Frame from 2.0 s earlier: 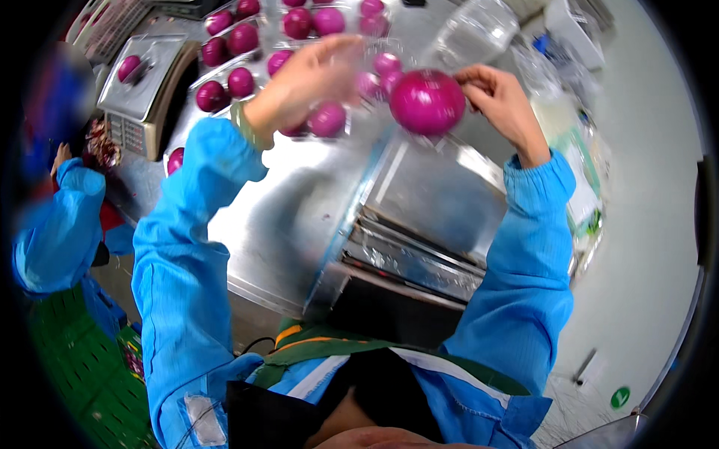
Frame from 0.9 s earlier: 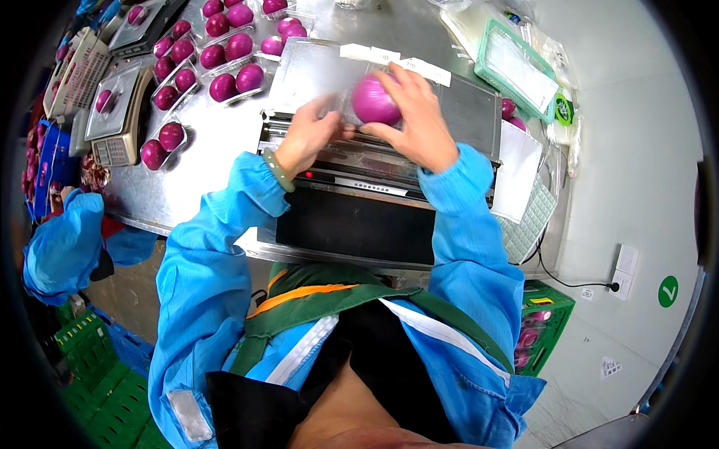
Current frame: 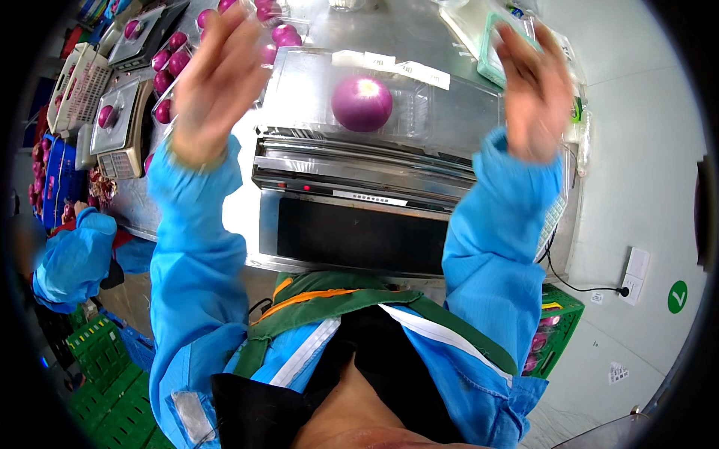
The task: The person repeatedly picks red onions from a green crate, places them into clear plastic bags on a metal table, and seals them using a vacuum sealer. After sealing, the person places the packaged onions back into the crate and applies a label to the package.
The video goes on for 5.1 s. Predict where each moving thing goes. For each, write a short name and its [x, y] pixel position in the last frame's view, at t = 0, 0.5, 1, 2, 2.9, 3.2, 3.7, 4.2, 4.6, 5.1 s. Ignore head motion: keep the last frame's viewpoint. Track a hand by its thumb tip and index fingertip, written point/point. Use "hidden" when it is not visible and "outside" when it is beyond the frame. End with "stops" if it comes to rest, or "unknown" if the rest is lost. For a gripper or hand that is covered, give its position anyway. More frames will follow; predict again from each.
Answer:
clear tray with one red onion: [370, 104] [369, 136] [350, 241] [355, 325] [520, 371] [510, 400] hidden hidden hidden hidden
clear tray with two red onions: [230, 97] [230, 97] [230, 97] [230, 97] [230, 97] [230, 97] [230, 97] [230, 97] [240, 103] [331, 92]
left hand: [219, 35]/[249, 31] [331, 114]/[342, 113] [317, 217]/[327, 233] [341, 300]/[351, 276] [471, 340]/[471, 312] [449, 317]/[444, 300] [438, 298]/[436, 280] [210, 146]/[209, 141] [216, 122]/[216, 108] [282, 121]/[282, 86]
right hand: [544, 65]/[527, 32] [433, 134]/[418, 129] [407, 242]/[395, 241] [393, 294]/[363, 305] [506, 402]/[510, 381] [491, 417]/[493, 405] [518, 391]/[516, 393] [271, 77]/[269, 80] [266, 88]/[270, 90] [386, 89]/[385, 75]

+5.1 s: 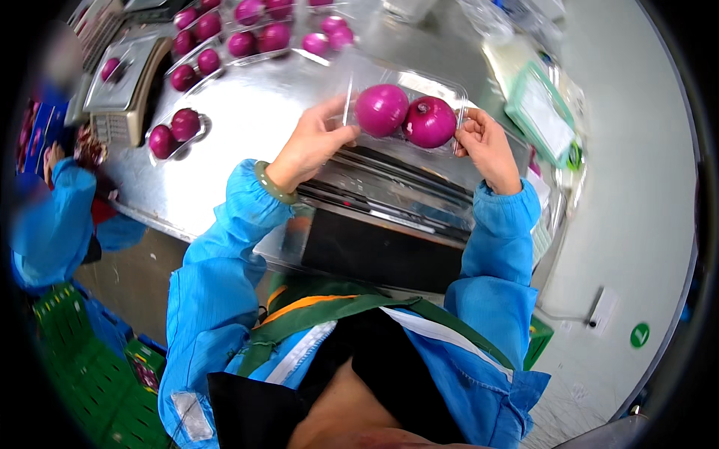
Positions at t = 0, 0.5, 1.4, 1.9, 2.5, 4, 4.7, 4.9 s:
clear tray with two red onions: [406, 114] [441, 148] [449, 148] [449, 148] [449, 155] [362, 293] [412, 341] [443, 320]
left hand: [358, 132]/[361, 93] [426, 163]/[424, 111] [340, 169]/[324, 146] [335, 218]/[327, 183] [429, 100]/[429, 99] [349, 282]/[353, 276] [391, 320]/[396, 311] [414, 290]/[423, 292]
right hand: [458, 130]/[456, 114] [453, 179]/[478, 146] [468, 213]/[474, 211] [504, 240]/[498, 231] [490, 147]/[481, 132] [390, 297]/[384, 306] [457, 313]/[442, 310] [473, 349]/[471, 315]

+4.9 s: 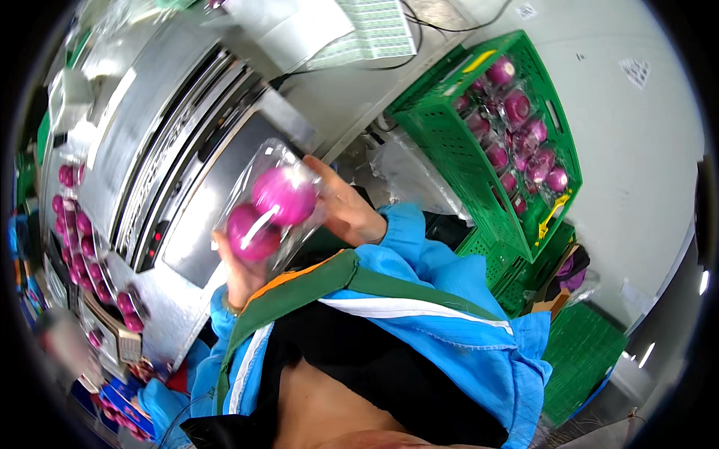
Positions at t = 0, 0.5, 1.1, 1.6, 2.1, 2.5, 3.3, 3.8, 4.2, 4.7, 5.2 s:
clear tray with two red onions: [271, 210] [486, 90] hidden hidden hidden hidden hidden hidden hidden hidden hidden
clear tray with two red onions: [130, 311] [130, 311] [130, 311] [130, 311] [94, 272] [106, 157] [72, 205] [139, 153] [207, 229] [234, 239] [264, 243]
left hand: [210, 233]/[247, 205] [331, 179]/[333, 159] [164, 298]/[158, 299] [155, 321]/[149, 318] [118, 298]/[105, 296] [110, 204]/[102, 187] [119, 327]/[118, 309] [84, 183]/[99, 164] [142, 248]/[169, 237] [201, 288]/[220, 274] [229, 285]/[238, 285]
right hand: [328, 196]/[303, 159] [522, 88]/[503, 82] outside [113, 288]/[115, 272] [78, 268]/[82, 228] [123, 137]/[123, 95] [103, 103]/[106, 118] [118, 110]/[129, 113] [181, 174]/[199, 181] [248, 185]/[256, 195] [291, 201]/[298, 205]

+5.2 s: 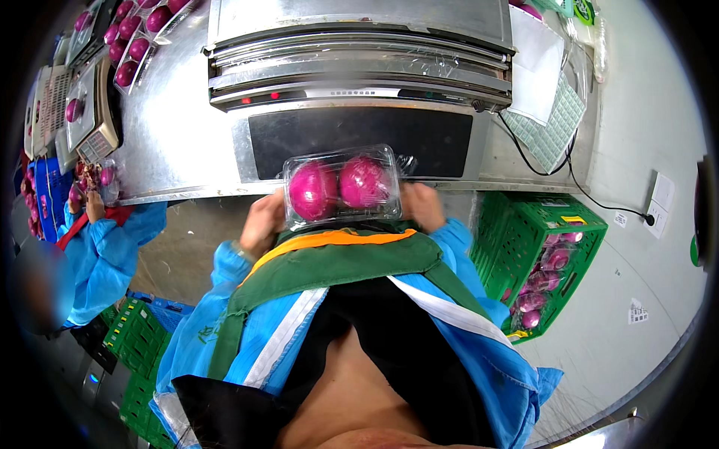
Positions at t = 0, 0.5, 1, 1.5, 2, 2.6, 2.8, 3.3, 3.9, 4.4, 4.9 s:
clear tray with two red onions: [340, 187] [356, 231] [411, 237] [543, 278] hidden hidden hidden hidden hidden hidden hidden
left hand: [281, 195]/[290, 202] [325, 203]/[351, 184] [435, 228]/[428, 208] [475, 236]/[477, 222] [461, 203]/[462, 187] [122, 25]/[137, 26] [142, 7]/[149, 7] [189, 2]/outside [230, 69]/[220, 56] [254, 64]/[239, 47] [112, 74]/[117, 81]
right hand: [405, 185]/[404, 192] [426, 243]/[407, 235] [443, 230]/[424, 196] [552, 297]/[552, 282] [531, 275]/[536, 274] outside outside outside [428, 57]/[447, 48] [436, 43]/[432, 38] outside

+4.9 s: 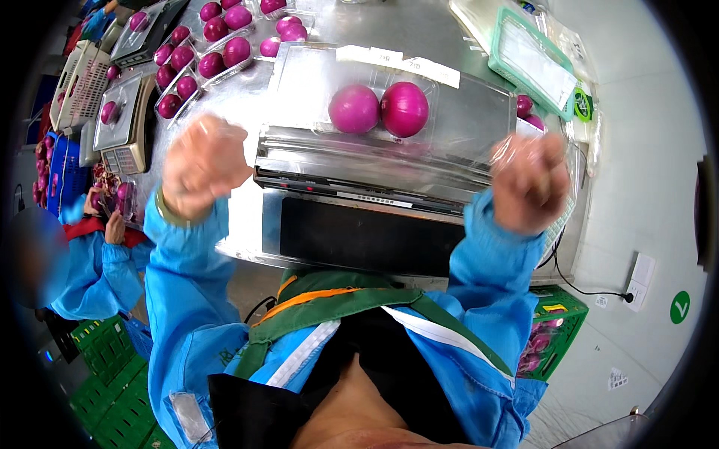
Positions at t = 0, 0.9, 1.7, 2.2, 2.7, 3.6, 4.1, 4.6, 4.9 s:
clear tray with two red onions: hidden hidden hidden hidden hidden [517, 365] [513, 346] hidden hidden
clear tray with two red onions: [380, 109] [365, 250] [359, 268] [367, 293] [381, 327] [496, 367] [484, 355] hidden hidden
left hand: [206, 154]/[210, 164] [312, 216]/[328, 220] [279, 264]/[285, 281] [351, 298]/[362, 284] [339, 310]/[365, 295] [508, 367]/[536, 364] [510, 327]/[536, 339] [524, 344]/[537, 326] [334, 152]/[332, 135]
right hand: [571, 165]/[542, 168] [415, 229]/[399, 225] [438, 268]/[429, 279] [394, 306]/[388, 313] [456, 300]/[419, 279] [515, 381]/[511, 366] [507, 369]/[497, 361] [546, 347]/[545, 341] [504, 166]/[495, 155]

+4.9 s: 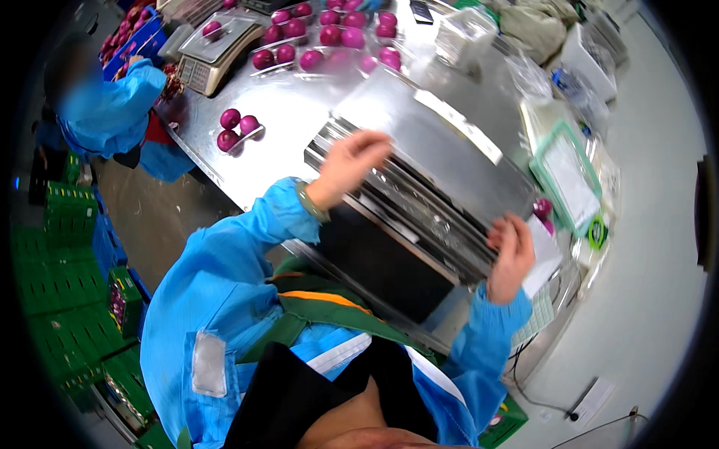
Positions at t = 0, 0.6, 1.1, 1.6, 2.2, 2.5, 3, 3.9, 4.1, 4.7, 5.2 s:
clear tray with two red onions: [326, 61] [322, 102] [359, 82] [439, 146] [440, 151] [440, 151] [440, 151] [373, 243] [351, 265] [338, 282] [331, 311]
left hand: [385, 156]/[389, 145] [299, 117]/[298, 107] [319, 103]/[320, 71] [414, 150]/[434, 108] [387, 153]/[394, 118] [353, 154]/[352, 137] [374, 42]/[386, 58] [357, 189]/[362, 214] [317, 238]/[320, 251] [305, 263]/[312, 260] [321, 256]/[345, 259]
right hand: [507, 229]/[504, 220] [349, 95]/[354, 97] [413, 92]/[416, 89] [437, 168]/[474, 141] [461, 197]/[485, 176] [460, 228]/[466, 230] [579, 175]/[575, 150] [424, 244]/[397, 255] [403, 283]/[385, 290] [370, 304]/[364, 307] [360, 307]/[358, 302]

